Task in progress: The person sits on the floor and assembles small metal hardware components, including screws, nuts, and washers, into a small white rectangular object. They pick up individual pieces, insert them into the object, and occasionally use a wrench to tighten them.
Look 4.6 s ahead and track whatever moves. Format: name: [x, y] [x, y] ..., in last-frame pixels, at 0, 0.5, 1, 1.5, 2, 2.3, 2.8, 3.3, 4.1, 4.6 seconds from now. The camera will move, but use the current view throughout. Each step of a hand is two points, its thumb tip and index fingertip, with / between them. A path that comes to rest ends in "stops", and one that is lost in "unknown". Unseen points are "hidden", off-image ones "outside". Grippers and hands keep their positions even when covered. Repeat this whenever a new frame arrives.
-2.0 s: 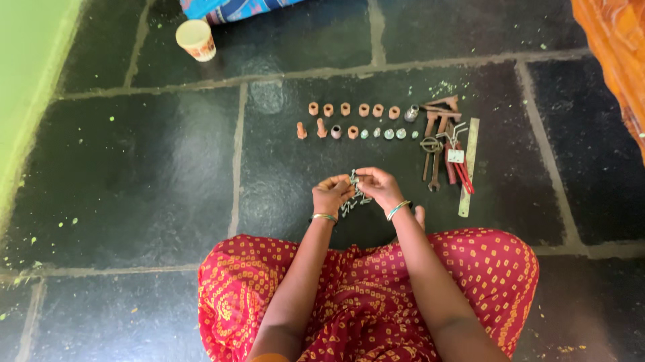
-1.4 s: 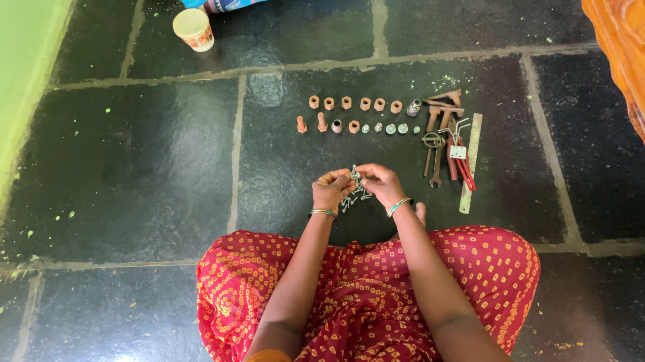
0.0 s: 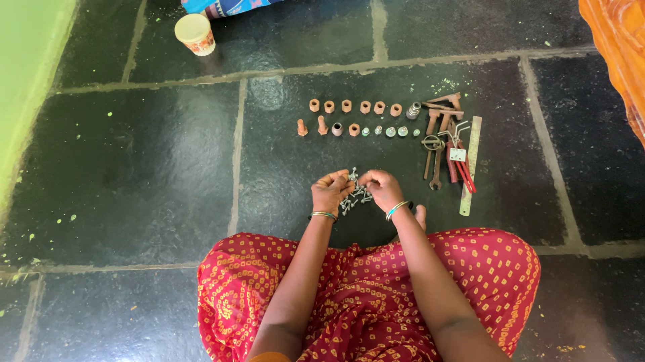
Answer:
small silver screw with nut: [354, 177] [354, 176] [354, 177] [354, 178] [353, 177] [354, 176] [388, 151] [413, 139] stops
left hand: [343, 174]/[346, 173] [343, 174]/[347, 172] [344, 175]/[347, 173] [344, 175]/[348, 174] [346, 175]/[349, 174] [349, 176]/[351, 175] [347, 177]/[347, 170] [348, 177]/[349, 171] [323, 167]/[323, 160] [315, 163]/[315, 157]
right hand: [368, 184]/[360, 181] [367, 183]/[359, 179] [363, 185]/[360, 179] [357, 182]/[357, 177] [356, 182]/[356, 178] [358, 179]/[356, 177] [393, 149]/[393, 147] [416, 139]/[416, 137] [386, 159]/[382, 151] [365, 183]/[364, 179]

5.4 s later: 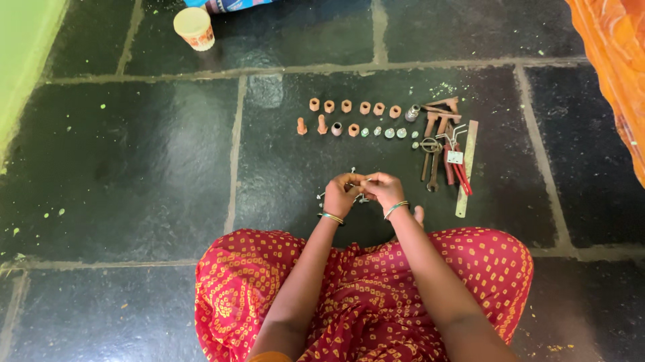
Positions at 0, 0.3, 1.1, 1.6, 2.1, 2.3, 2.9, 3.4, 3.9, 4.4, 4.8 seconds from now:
left hand: [361, 188]/[362, 179] [354, 185]/[354, 178] [354, 182]/[356, 180] [353, 181]/[356, 180] stops

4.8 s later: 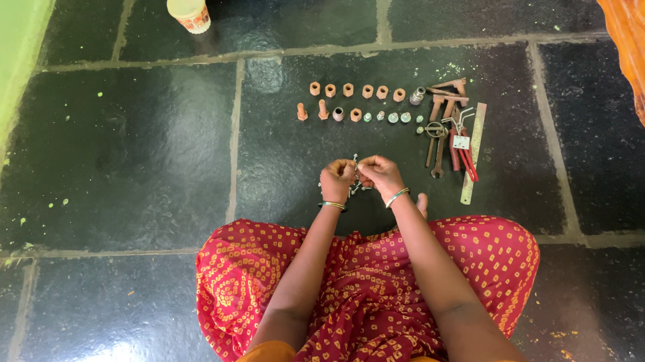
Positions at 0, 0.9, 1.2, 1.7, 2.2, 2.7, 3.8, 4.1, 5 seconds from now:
small silver screw with nut: [357, 167] [356, 167] [356, 167] [356, 167] [357, 167] [367, 155] [407, 133] stops
left hand: [350, 163]/[353, 163] [348, 163]/[352, 163] [348, 163]/[351, 163] [348, 163]/[351, 164] [347, 162]/[351, 163] [344, 161]/[348, 161] [348, 159]/[351, 155] [344, 158]/[347, 153] [348, 160]/[343, 153]
right hand: [360, 168]/[361, 165] [359, 169]/[361, 164] [358, 169]/[360, 165] [358, 170]/[359, 165] [359, 168]/[361, 166] [375, 157]/[375, 154] [412, 133]/[409, 130] [410, 128]/[408, 124] [354, 159]/[353, 153]

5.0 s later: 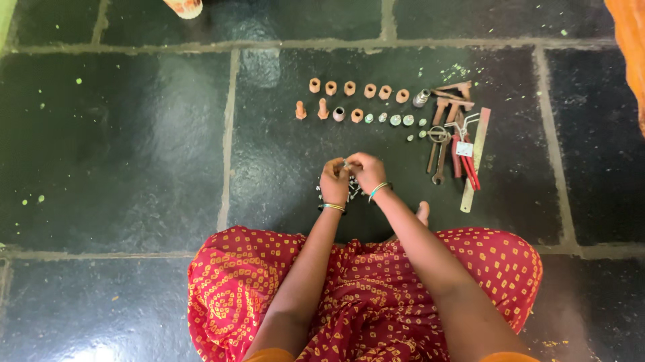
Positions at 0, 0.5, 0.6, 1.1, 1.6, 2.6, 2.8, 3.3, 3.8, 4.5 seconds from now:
small silver screw with nut: [348, 165] [360, 175] [363, 173] [360, 176] [359, 178] [357, 178] [358, 177] [360, 179] [362, 179] [357, 174]
left hand: [345, 168]/[340, 161] [355, 177]/[358, 167] [359, 179]/[360, 170] [357, 180]/[357, 175] [356, 177]/[357, 175] stops
right hand: [350, 167]/[350, 161] [360, 174]/[362, 175] [362, 173]/[364, 174] [362, 174]/[363, 181] stops

